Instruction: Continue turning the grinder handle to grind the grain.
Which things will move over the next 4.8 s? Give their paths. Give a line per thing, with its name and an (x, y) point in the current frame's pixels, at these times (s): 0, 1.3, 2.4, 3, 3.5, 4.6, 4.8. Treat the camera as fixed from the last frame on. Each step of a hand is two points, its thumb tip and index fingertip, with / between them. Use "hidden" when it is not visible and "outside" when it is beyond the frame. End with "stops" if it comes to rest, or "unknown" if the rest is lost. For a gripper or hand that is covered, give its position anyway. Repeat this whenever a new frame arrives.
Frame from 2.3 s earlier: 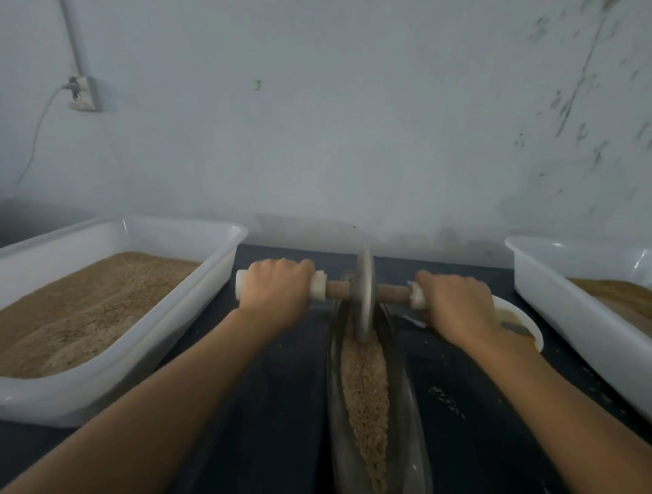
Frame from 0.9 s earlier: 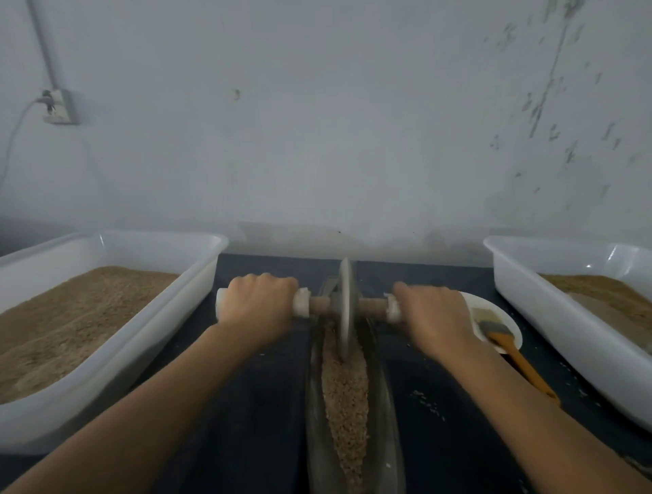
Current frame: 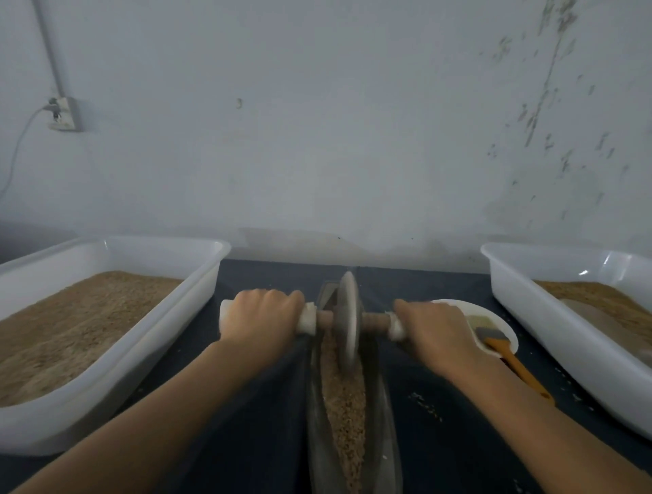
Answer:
metal grinding wheel with wooden handles: (348, 322) (345, 313) (354, 394) (342, 329) (342, 310) (341, 376) (355, 395)
left hand: (298, 331)/(293, 315) (292, 310)/(289, 299) (271, 427)/(273, 391) (287, 349)/(280, 332) (287, 313)/(283, 304) (265, 391)/(254, 380) (254, 402)/(254, 379)
right hand: (397, 344)/(403, 330) (399, 324)/(401, 308) (426, 394)/(431, 382) (407, 356)/(406, 333) (401, 323)/(401, 306) (430, 415)/(425, 379) (426, 422)/(430, 386)

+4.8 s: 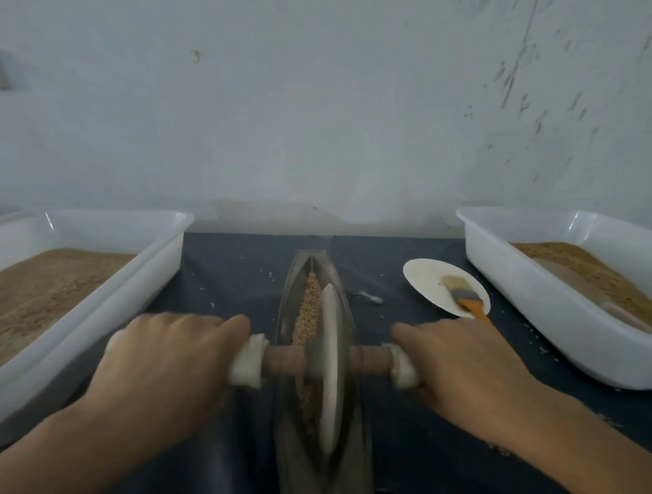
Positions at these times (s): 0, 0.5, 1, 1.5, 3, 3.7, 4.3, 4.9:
metal grinding wheel with wooden handles: (329, 363) (315, 331) (317, 274) (313, 356) (325, 347) (329, 349) (334, 381) (327, 343)
left hand: (222, 378)/(219, 354) (244, 344)/(233, 335) (264, 277)/(259, 269) (246, 372)/(232, 358) (233, 361)/(233, 339) (215, 375)/(221, 351) (206, 390)/(197, 393) (241, 350)/(234, 333)
right hand: (400, 384)/(405, 349) (387, 345)/(386, 324) (363, 286)/(368, 272) (404, 361)/(393, 343) (398, 357)/(394, 332) (423, 396)/(420, 360) (449, 432)/(441, 387) (405, 371)/(415, 346)

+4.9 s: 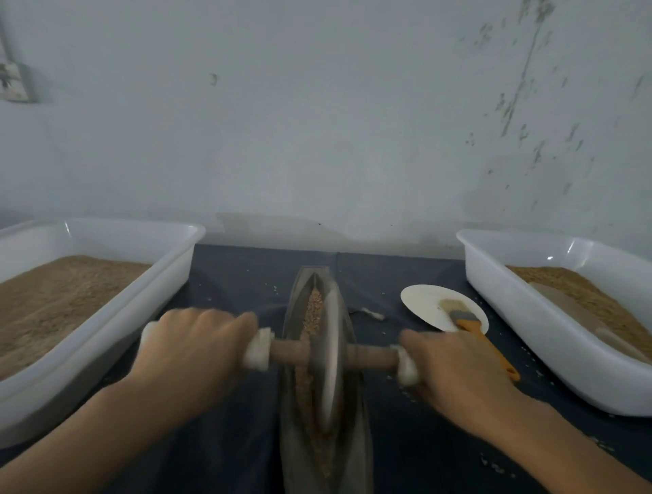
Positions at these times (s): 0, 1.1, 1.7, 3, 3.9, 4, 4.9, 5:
metal grinding wheel with wooden handles: (330, 356) (318, 329) (327, 372) (332, 376) (348, 393) (330, 350) (318, 284) (321, 288)
left hand: (247, 359)/(243, 343) (255, 331)/(243, 320) (236, 378)/(225, 361) (216, 401)/(223, 375) (213, 408)/(224, 377) (247, 362)/(245, 342) (263, 290)/(257, 282) (269, 286)/(263, 277)
right hand: (405, 387)/(415, 363) (389, 332)/(389, 315) (400, 381)/(407, 362) (431, 411)/(428, 377) (432, 427)/(438, 392) (407, 380)/(412, 354) (361, 292)/(368, 282) (363, 296)/(370, 286)

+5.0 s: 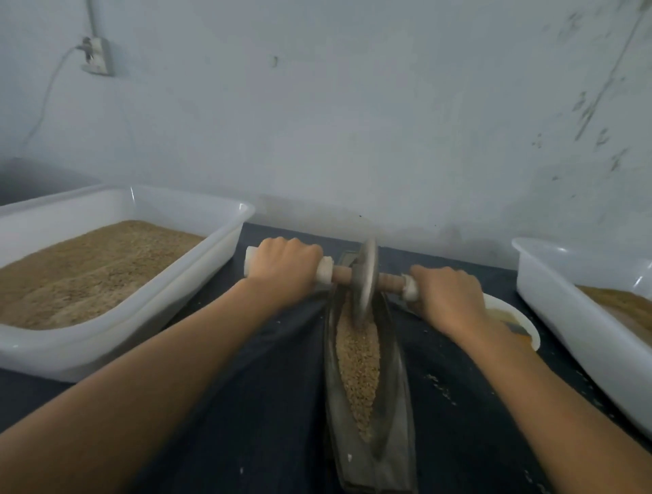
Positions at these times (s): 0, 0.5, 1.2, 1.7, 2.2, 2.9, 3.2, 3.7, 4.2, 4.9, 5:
metal grinding wheel with wooden handles: (366, 280) (371, 329) (362, 340) (367, 365) (357, 283) (360, 279) (361, 381) (369, 298) (367, 297) (367, 321) (364, 279)
left hand: (314, 271)/(310, 262) (299, 313)/(301, 296) (297, 340)/(292, 323) (287, 365)/(295, 346) (308, 280)/(303, 275) (314, 277)/(308, 269) (263, 402)/(272, 357) (303, 297)/(300, 286) (308, 292)/(303, 281) (305, 306)/(299, 296) (313, 277)/(307, 271)
right hand: (407, 293)/(416, 285) (428, 361)/(432, 337) (433, 359)/(438, 344) (436, 382)/(444, 360) (411, 294)/(414, 282) (410, 298)/(412, 283) (460, 423)/(450, 384) (412, 327)/(423, 314) (413, 315)/(425, 301) (416, 331)/(425, 316) (409, 293)/(414, 281)

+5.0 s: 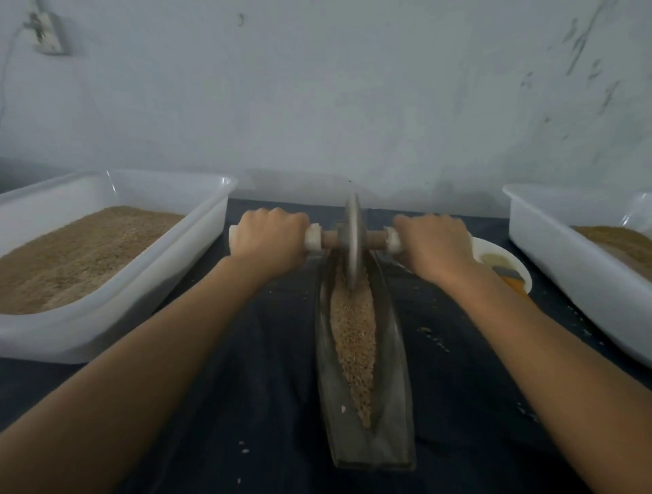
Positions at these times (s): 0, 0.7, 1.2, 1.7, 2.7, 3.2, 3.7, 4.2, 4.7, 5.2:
metal grinding wheel with wooden handles: (352, 239) (361, 259) (381, 328) (350, 257) (384, 339) (351, 243) (356, 279) (378, 332) (349, 226) (361, 285)
left hand: (302, 243)/(295, 237) (294, 248)/(290, 237) (243, 334)/(253, 311) (290, 270)/(281, 261) (246, 346)/(255, 320) (294, 238)/(288, 231) (285, 274)/(282, 258) (243, 343)/(258, 318) (292, 232)/(287, 224) (276, 284)/(277, 268)
right hand: (399, 248)/(404, 236) (405, 271)/(417, 259) (476, 384)/(482, 352) (418, 284)/(424, 266) (452, 345)/(468, 331) (409, 251)/(419, 241) (432, 285)/(434, 271) (473, 374)/(478, 335) (412, 236)/(419, 227) (441, 310)/(449, 295)

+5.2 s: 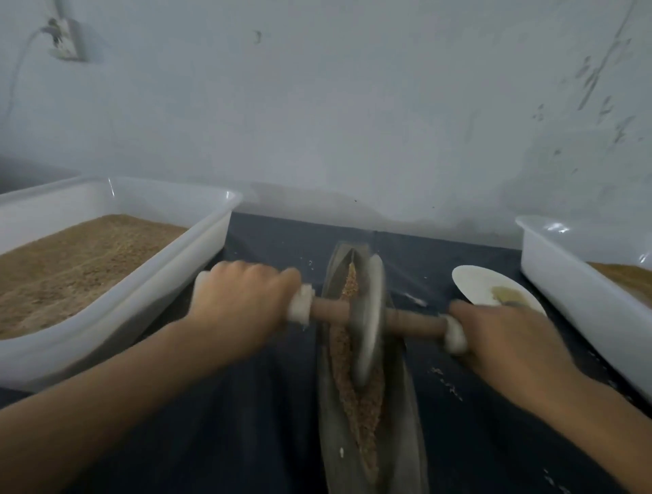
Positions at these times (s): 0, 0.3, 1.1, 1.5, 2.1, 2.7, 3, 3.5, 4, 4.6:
metal grinding wheel with wooden handles: (369, 319) (362, 264) (358, 273) (376, 340) (390, 371) (357, 292) (386, 353) (373, 321) (357, 256) (364, 322)
left hand: (277, 312)/(279, 295) (294, 260)/(293, 253) (293, 275)/(286, 269) (273, 330)/(273, 311) (250, 378)/(252, 354) (285, 307)/(280, 291) (259, 355)/(269, 332) (286, 326)/(289, 306) (301, 253)/(296, 248) (277, 325)/(276, 307)
right hand: (455, 351)/(465, 336) (428, 284)/(437, 277) (432, 293)/(442, 285) (452, 362)/(460, 340) (474, 404)/(485, 385) (423, 321)/(433, 305) (447, 377)/(462, 361) (440, 357)/(455, 343) (413, 265)/(420, 254) (441, 360)/(448, 335)

